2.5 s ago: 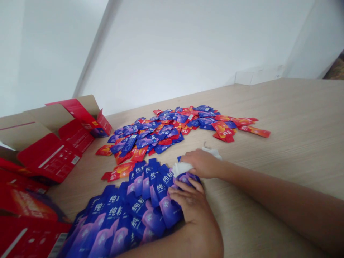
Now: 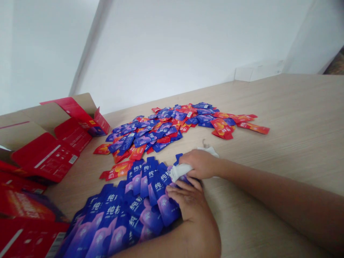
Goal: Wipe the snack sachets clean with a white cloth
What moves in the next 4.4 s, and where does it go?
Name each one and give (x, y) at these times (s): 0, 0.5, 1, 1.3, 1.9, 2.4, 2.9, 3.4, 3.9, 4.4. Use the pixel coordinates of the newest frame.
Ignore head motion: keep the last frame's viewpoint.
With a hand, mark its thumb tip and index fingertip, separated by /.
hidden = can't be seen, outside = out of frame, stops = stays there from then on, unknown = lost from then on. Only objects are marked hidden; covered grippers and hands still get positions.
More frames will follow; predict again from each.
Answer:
white cloth: (182, 171) (182, 170) (180, 172) (184, 161) stops
right hand: (188, 173)/(183, 168) (187, 171)/(182, 167) (187, 170)/(181, 167) (190, 163)/(184, 159) (188, 165)/(181, 160) (189, 164)/(182, 157) (188, 165)/(182, 159) (189, 162)/(184, 157) (189, 165)/(183, 159) (189, 165)/(185, 160)

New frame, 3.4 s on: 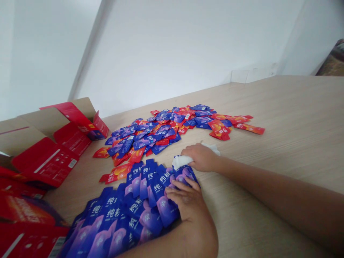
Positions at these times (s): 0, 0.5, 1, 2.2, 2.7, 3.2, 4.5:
white cloth: (183, 161) (183, 163) (183, 162) (182, 171) (181, 172) (181, 175) (181, 168)
right hand: (188, 164)/(182, 158) (188, 166)/(182, 161) (188, 167)/(183, 161) (188, 171)/(181, 169) (187, 173)/(182, 168) (187, 176)/(182, 173) (186, 171)/(182, 167)

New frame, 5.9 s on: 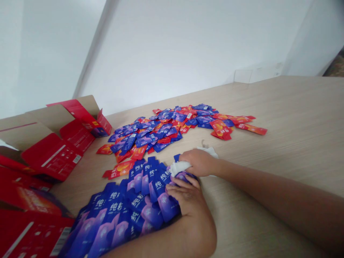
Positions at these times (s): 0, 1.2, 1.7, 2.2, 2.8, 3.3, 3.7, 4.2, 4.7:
white cloth: (181, 167) (181, 166) (181, 165) (183, 161) (183, 160) stops
right hand: (185, 170)/(183, 166) (187, 171)/(178, 164) (186, 170)/(180, 164) (187, 165)/(181, 159) (187, 166)/(182, 161) (187, 165)/(182, 159) (188, 164)/(185, 158) stops

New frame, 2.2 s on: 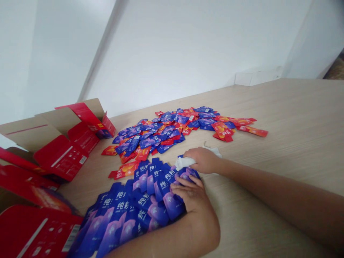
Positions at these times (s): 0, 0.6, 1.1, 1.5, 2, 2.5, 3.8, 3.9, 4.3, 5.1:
white cloth: (186, 162) (186, 161) (185, 161) (187, 160) (186, 161) (187, 159) (185, 164) (183, 170) (186, 159) (186, 160)

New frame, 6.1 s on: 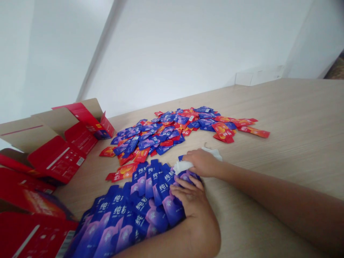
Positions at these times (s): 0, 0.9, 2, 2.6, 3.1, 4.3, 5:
white cloth: (184, 166) (183, 171) (183, 173) (185, 165) (184, 172) (186, 163) (186, 160)

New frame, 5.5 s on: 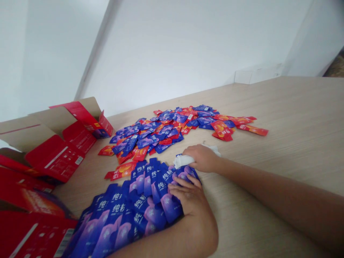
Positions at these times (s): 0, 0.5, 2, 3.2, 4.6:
white cloth: (185, 160) (185, 159) (185, 160) (183, 164) (192, 136)
right hand: (189, 165)/(184, 159) (189, 164)/(185, 158) (189, 164)/(185, 158) (189, 168)/(182, 162) (193, 138)/(192, 130)

